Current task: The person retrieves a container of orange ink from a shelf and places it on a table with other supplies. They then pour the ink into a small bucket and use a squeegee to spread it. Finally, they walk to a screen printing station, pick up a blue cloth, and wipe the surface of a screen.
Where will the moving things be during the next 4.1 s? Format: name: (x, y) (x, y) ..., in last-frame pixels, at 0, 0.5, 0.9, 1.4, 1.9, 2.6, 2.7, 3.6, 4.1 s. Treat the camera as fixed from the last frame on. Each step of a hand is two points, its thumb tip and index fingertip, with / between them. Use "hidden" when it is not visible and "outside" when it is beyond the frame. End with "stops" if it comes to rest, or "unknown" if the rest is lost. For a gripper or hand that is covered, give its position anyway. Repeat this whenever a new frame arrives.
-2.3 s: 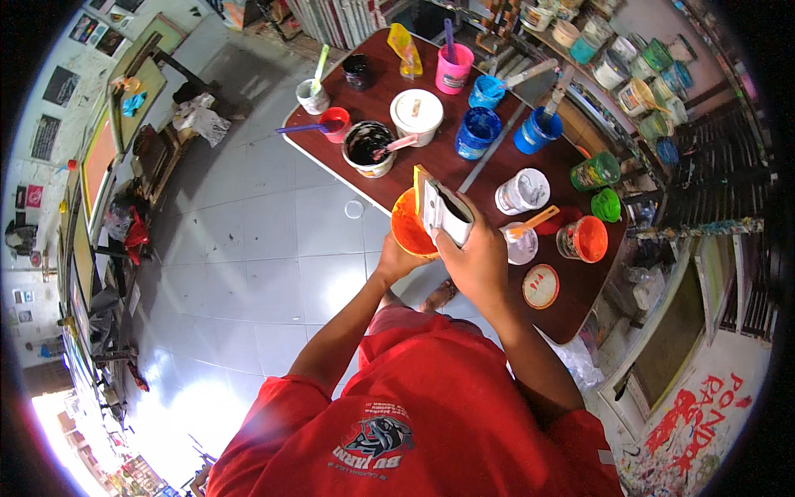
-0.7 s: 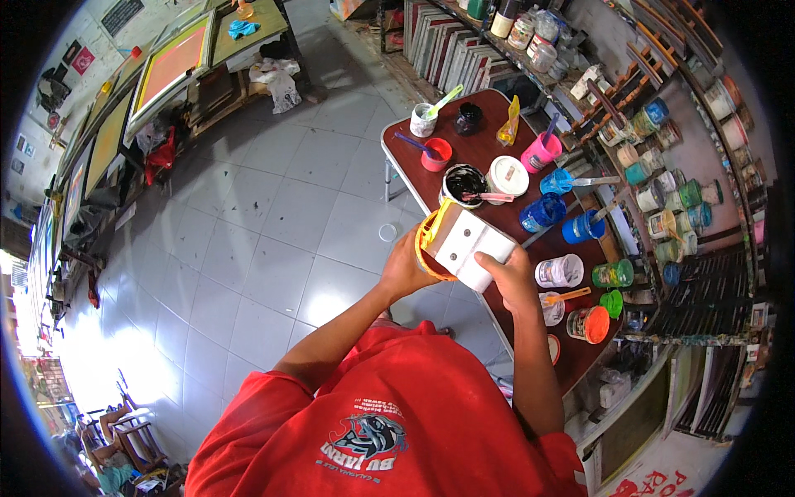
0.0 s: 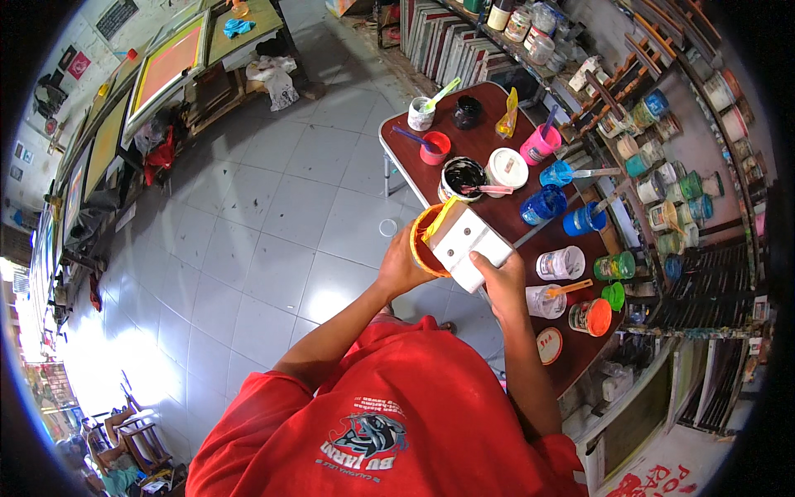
orange ink tub: (431, 241) (439, 245) (439, 258) (440, 267) (449, 263) (456, 253) (455, 255) (436, 266) (453, 259)
small metal-handled squeegee: (467, 244) (477, 254) (467, 250) (471, 260) (484, 272) (460, 291) (459, 292) (473, 287) (490, 286)
left hand: (449, 270)/(433, 215) (451, 278)/(437, 224) (455, 285)/(440, 230) (447, 289)/(440, 238) (447, 290)/(443, 241) (428, 258)/(426, 228) (427, 259)/(428, 229) (441, 289)/(438, 247) (457, 290)/(453, 244)
right hand: (473, 255)/(479, 241) (491, 264)/(490, 253) (472, 266)/(483, 250) (479, 271)/(484, 251) (502, 275)/(497, 259) (482, 283)/(471, 278) (482, 282)/(469, 278) (488, 296)/(494, 282) (503, 299)/(508, 285)

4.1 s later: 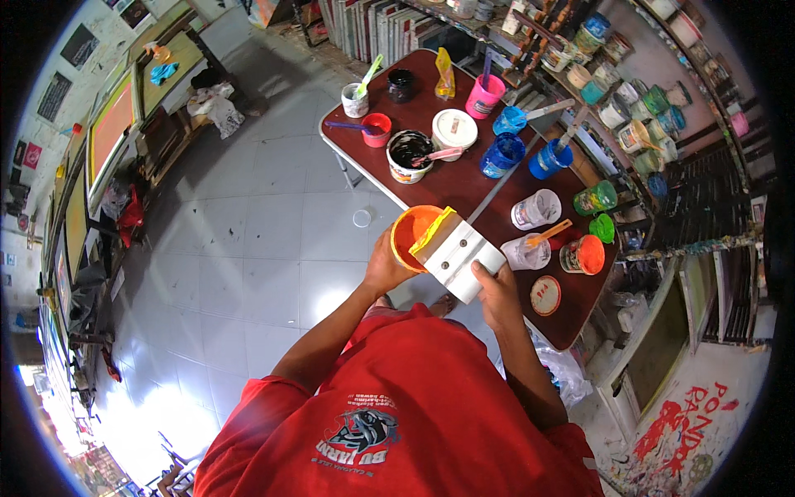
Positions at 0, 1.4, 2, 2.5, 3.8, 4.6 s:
orange ink tub: (416, 236) (460, 221) (454, 219) (451, 222) (454, 219) (462, 215)
small metal-handled squeegee: (457, 253) (510, 231) (488, 219) (485, 214) (504, 236) (524, 255)
left hand: (429, 265)/(412, 221) (471, 248)/(454, 210) (470, 246)/(448, 206) (468, 246)/(444, 206) (460, 246)/(440, 209) (468, 233)/(445, 203)
right hand: (474, 264)/(477, 248) (513, 244)/(518, 238) (485, 230)/(498, 229) (481, 227)/(494, 226) (516, 251)/(515, 238) (537, 271)/(523, 256)

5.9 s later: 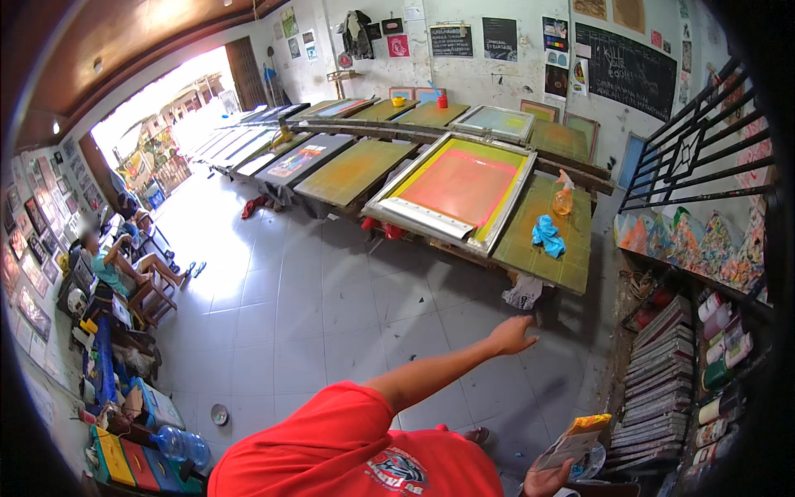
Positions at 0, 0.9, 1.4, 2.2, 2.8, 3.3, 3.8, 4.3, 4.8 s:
small metal-handled squeegee: (573, 444) (640, 351) (663, 283) (673, 218) (662, 177) (652, 164) (635, 141) (610, 120) (578, 105)
blue cloth: (548, 236) (554, 238) (603, 170) (643, 186) (639, 145) (617, 164) (608, 142) (594, 115) (569, 112)
left hand: (535, 339)/(530, 326) (536, 236)/(531, 239) (584, 145)/(588, 148) (617, 182)/(630, 184) (633, 146)/(634, 148) (610, 170)/(612, 172) (610, 153)/(609, 155) (584, 121)/(588, 121) (559, 119)/(564, 120)
right hand: (572, 466)/(572, 447) (643, 358)/(640, 351) (671, 288)/(663, 283) (679, 222)/(672, 219) (667, 180)/(661, 179) (658, 164)/(652, 166) (639, 140)/(636, 144) (615, 119)/(610, 121) (582, 104)/(578, 106)

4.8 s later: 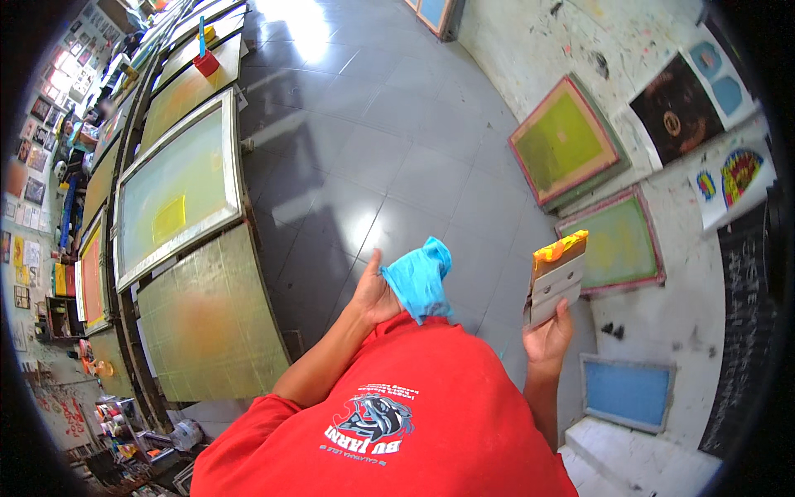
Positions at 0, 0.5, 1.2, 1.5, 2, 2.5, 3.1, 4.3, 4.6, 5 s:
small metal-handled squeegee: (556, 278) (536, 119) outside outside outside outside outside outside stops
blue cloth: (420, 280) (407, 99) (356, 55) (341, 0) outside outside outside (219, 10) (220, 7) (224, 2)
left hand: (381, 252)/(424, 261) (396, 101)/(397, 102) (346, 54)/(352, 56) outside/(339, 2) outside outside outside (218, 9)/(218, 13) (222, 6)/(223, 9) (222, 3)/(215, 7)
right hand: (567, 303)/(557, 278) (546, 125)/(536, 120) outside outside outside outside outside outside stops

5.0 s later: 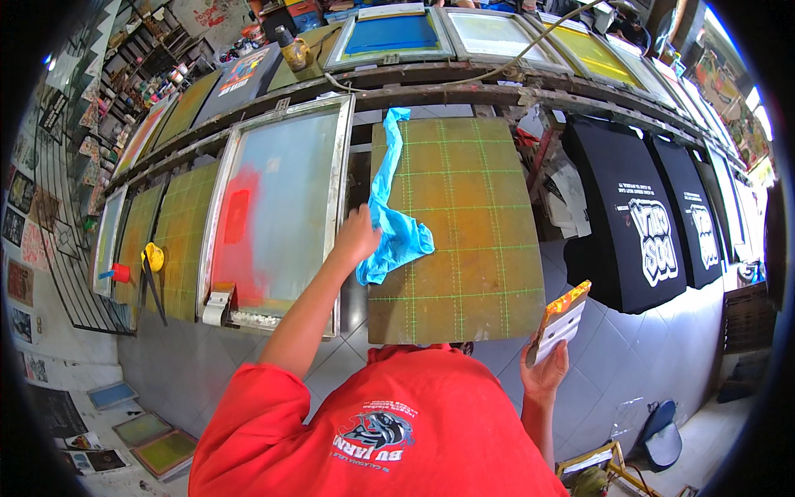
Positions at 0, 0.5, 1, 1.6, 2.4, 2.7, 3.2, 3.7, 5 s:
small metal-handled squeegee: (559, 323) (563, 335) (559, 330) (558, 315) (564, 321) (564, 321) (552, 307) (542, 305) (675, 402)
blue cloth: (395, 232) (393, 213) (398, 191) (374, 157) (330, 84) (384, 80) (404, 211) (398, 213) (394, 201)
left hand: (380, 230)/(367, 209) (399, 175)/(402, 173) (418, 213)/(411, 201) (347, 131)/(363, 129) (316, 28)/(326, 40) (389, 54)/(381, 57) (387, 207)/(380, 197) (361, 229)/(357, 227) (633, 367)/(637, 358)
right hand: (562, 342)/(554, 320) (563, 355)/(557, 331) (562, 349)/(554, 327) (561, 334)/(553, 312) (567, 342)/(561, 318) (568, 339)/(559, 317) (558, 329)/(549, 307) (547, 328)/(539, 304) (670, 413)/(672, 399)

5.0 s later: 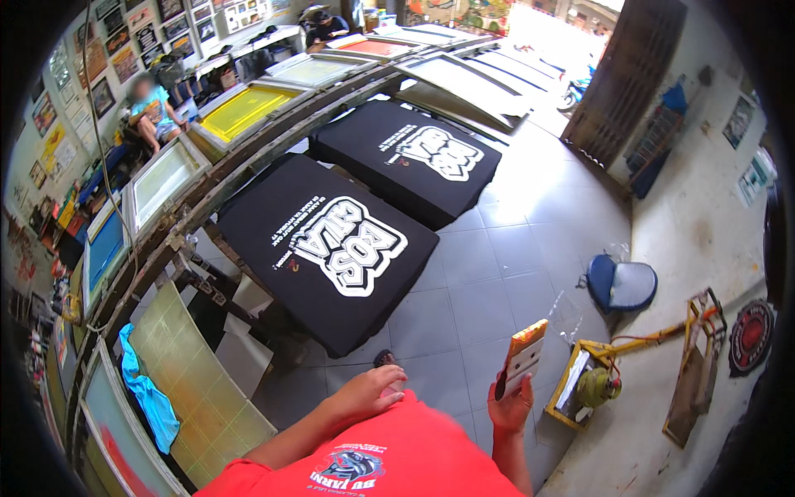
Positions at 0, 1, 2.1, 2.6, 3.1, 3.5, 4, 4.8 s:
small metal-handled squeegee: (523, 358) (430, 256) outside hidden hidden hidden hidden hidden
left hand: (399, 397)/(402, 382) (434, 371)/(417, 369) outside outside unknown
right hand: (527, 375)/(517, 358) (446, 252)/(428, 261) outside unknown

